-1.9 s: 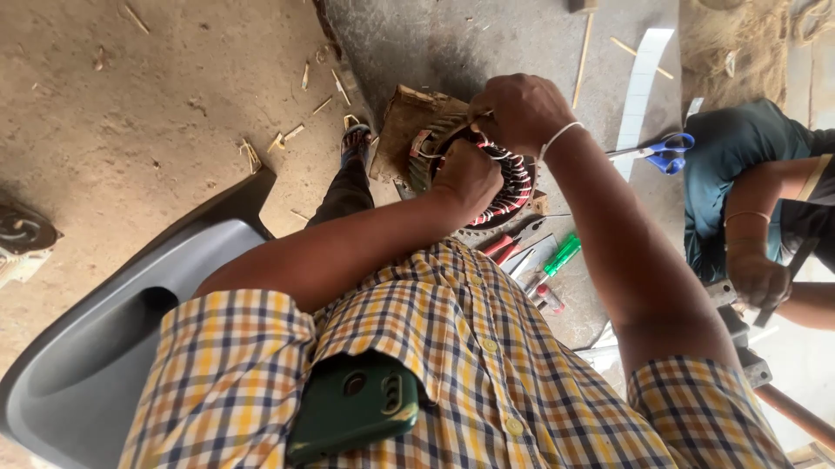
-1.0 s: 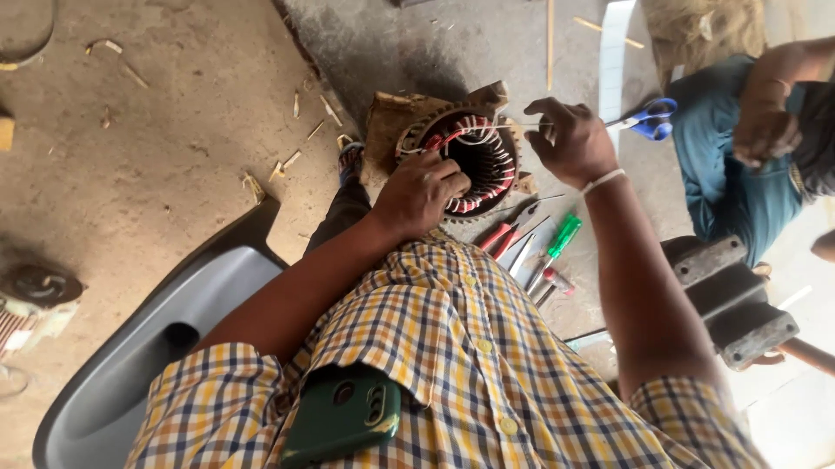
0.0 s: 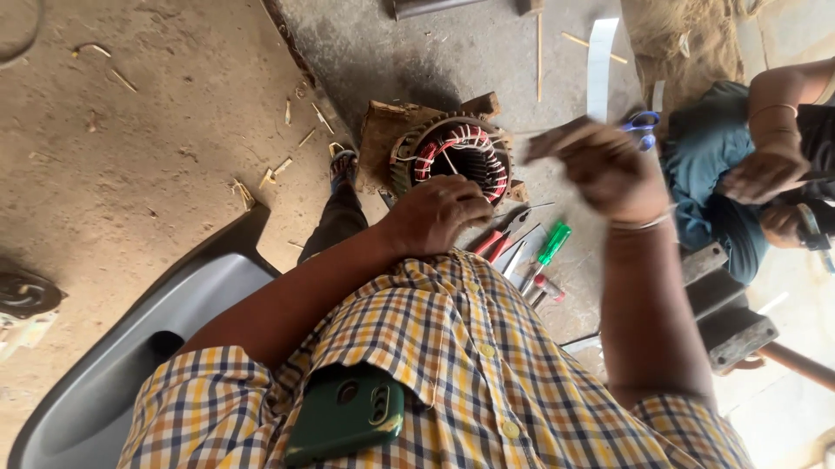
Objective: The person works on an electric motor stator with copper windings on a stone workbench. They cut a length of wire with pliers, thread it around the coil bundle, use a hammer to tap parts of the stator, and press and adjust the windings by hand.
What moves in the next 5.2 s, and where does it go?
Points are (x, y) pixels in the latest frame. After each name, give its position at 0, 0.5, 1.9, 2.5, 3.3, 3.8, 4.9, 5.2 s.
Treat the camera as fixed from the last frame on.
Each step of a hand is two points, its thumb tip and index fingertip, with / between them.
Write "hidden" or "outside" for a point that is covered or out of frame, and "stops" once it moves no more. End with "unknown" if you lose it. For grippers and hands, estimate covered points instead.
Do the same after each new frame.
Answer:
white lacing string: (450, 162) (468, 161) (579, 241) (481, 169) (476, 167) (475, 168) (475, 162) (465, 153)
left hand: (485, 221)/(489, 215) (454, 160)/(496, 108) (451, 138)/(453, 133) (473, 195)/(470, 192) (408, 131)/(408, 131) (389, 148)/(389, 146) (450, 183)/(450, 185) (478, 219)/(473, 216)
right hand: (562, 184)/(548, 153) (514, 181)/(487, 177) (767, 343)/(753, 357) (499, 197)/(497, 193) (454, 114)/(457, 120) (437, 110)/(443, 117) (514, 131)/(496, 125) (507, 216)/(497, 170)

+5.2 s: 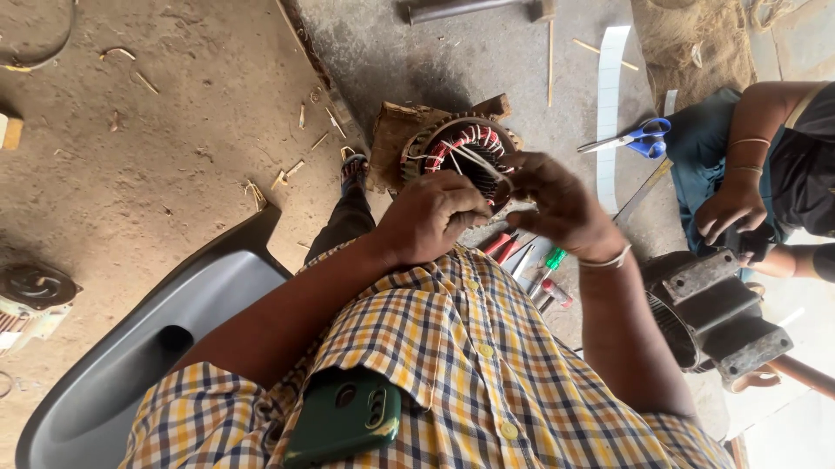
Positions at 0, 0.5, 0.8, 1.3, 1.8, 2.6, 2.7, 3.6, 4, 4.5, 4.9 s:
white lacing string: (472, 159) (477, 168) (480, 162) (568, 209) (467, 160) (445, 157) (445, 156) (501, 174) (501, 177) (490, 178) (491, 182)
left hand: (484, 221)/(479, 218) (464, 154)/(482, 120) (450, 114)/(455, 107) (445, 116)/(451, 112) (444, 136)/(442, 125) (416, 145)/(415, 144) (415, 146)/(414, 145) (437, 160)/(437, 148) (462, 175)/(451, 148) (459, 185)/(444, 153) (453, 182)/(446, 185)
right hand: (511, 218)/(502, 175) (495, 196)/(490, 195) (548, 189)/(540, 186) (716, 252)/(705, 238) (473, 139)/(471, 128) (466, 153)/(461, 147) (465, 148)/(462, 145) (462, 139)/(459, 144) (465, 144)/(460, 144) (452, 148)/(451, 144) (444, 148)/(437, 140)

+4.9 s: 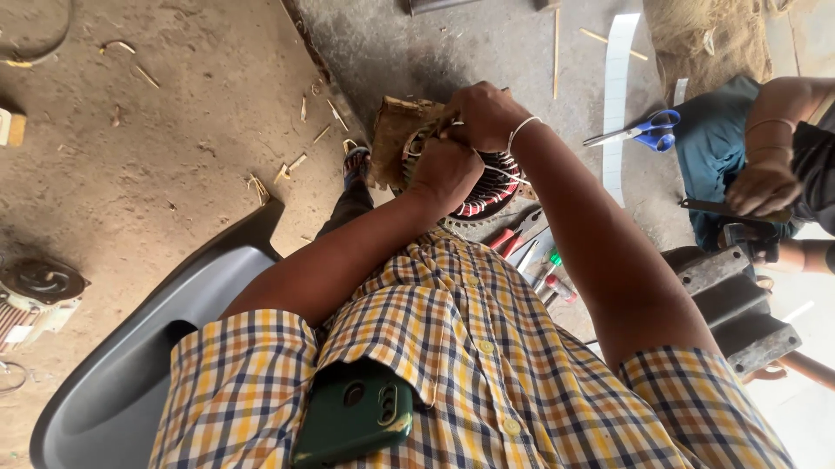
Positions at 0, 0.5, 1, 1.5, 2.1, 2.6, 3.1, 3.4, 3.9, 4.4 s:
white lacing string: (500, 171) (456, 151) (447, 125) (526, 181) (477, 258) (395, 87) (443, 117) stops
short flat bamboo stick: (614, 44) (614, 44) (614, 44) (614, 44) (614, 44) (614, 44) (614, 44) (622, 42) (635, 9) (556, 205)
left hand: (460, 171)/(453, 174) (451, 172)/(444, 173) (438, 110)/(467, 80) (436, 141)/(436, 139) (451, 240)/(475, 232) outside (430, 47)/(439, 27) (577, 65)/(574, 60) (587, 30)/(584, 17) (461, 171)/(466, 190)
right hand: (451, 135)/(444, 127) (472, 151)/(459, 138) (466, 135)/(457, 128) (686, 238)/(657, 230) (560, 356)/(549, 346) outside (427, 388)/(421, 335) (335, 340)/(315, 340) (213, 301)/(201, 307) (446, 194)/(490, 215)

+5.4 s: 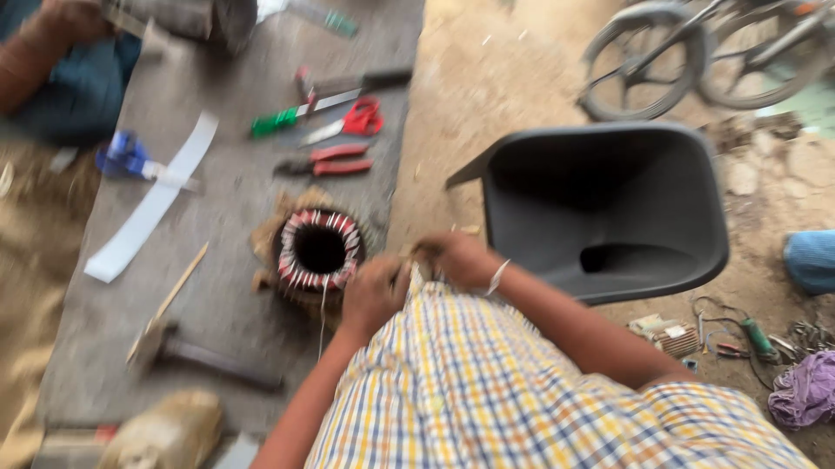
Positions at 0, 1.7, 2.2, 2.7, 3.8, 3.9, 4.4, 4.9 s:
short flat bamboo stick: (411, 259) hidden hidden hidden (440, 187) (438, 200) (421, 215) (392, 160)
left hand: (409, 266)/(400, 273) (425, 198)/(423, 193) (415, 197)/(415, 189) (411, 203)/(410, 194) (439, 189)/(428, 194) (429, 203)/(423, 208) (418, 225)/(419, 230) (378, 270)/(378, 261)

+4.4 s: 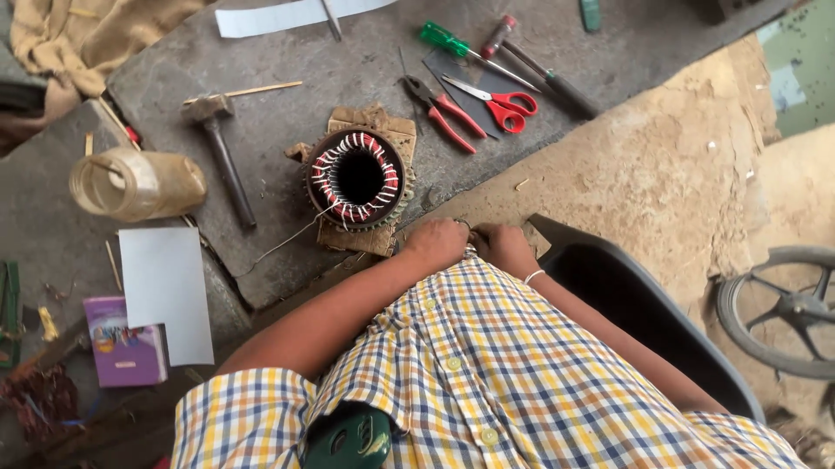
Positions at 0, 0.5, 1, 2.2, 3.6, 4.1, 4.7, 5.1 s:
red-handled pliers: (440, 111) (440, 111) (443, 111) (450, 229) (382, 194) (384, 195) (430, 226) (439, 243)
short flat bamboo stick: (471, 231) (501, 167) (535, 94) stops
left hand: (458, 236)/(456, 239) (386, 238)/(394, 232) (320, 248)/(317, 238) (374, 236)/(368, 235) (361, 233)/(360, 222) (351, 227)/(342, 210) (336, 217)/(339, 206) (347, 215)/(350, 206)
right hand: (471, 237)/(473, 235) (512, 104)/(518, 95) (451, 141)/(468, 118) (439, 271)/(445, 243) (366, 228)/(382, 205) (371, 229)/(387, 206) (413, 248)/(425, 241) (419, 263)/(434, 255)

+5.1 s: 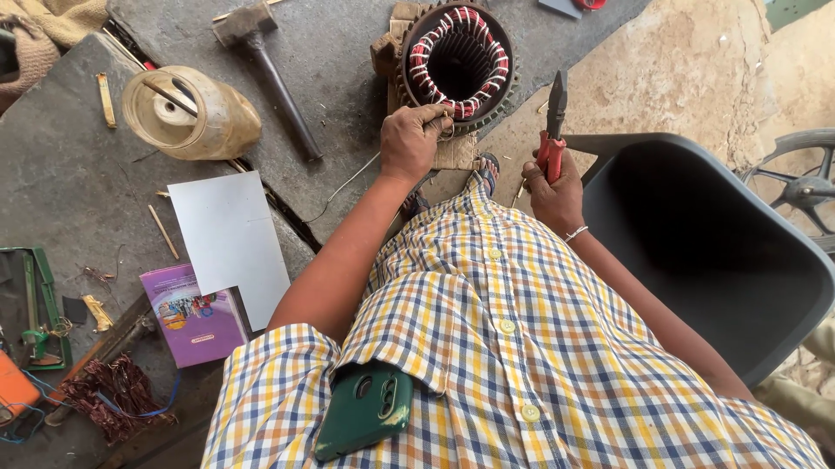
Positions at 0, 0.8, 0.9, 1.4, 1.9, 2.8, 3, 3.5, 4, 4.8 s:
red-handled pliers: (553, 134) (473, 130) (477, 126) (477, 126) (529, 120) outside (546, 5) stops
left hand: (449, 118)/(450, 107) (452, 125)/(447, 120) (451, 125)/(448, 121) (448, 126)/(446, 121) (450, 126)/(450, 116) (435, 111)/(455, 107) (437, 126)/(454, 119) (443, 94)/(453, 84) (446, 131)/(435, 125) (455, 113)/(454, 104)
right hand: (527, 164)/(537, 155) (496, 180)/(503, 123) (493, 177)/(503, 121) (491, 179)/(502, 122) (518, 149)/(543, 96) (535, 22)/(539, 9) (486, 118)/(472, 113) (466, 115)/(461, 127) (467, 123)/(467, 123) (465, 136)/(464, 127)

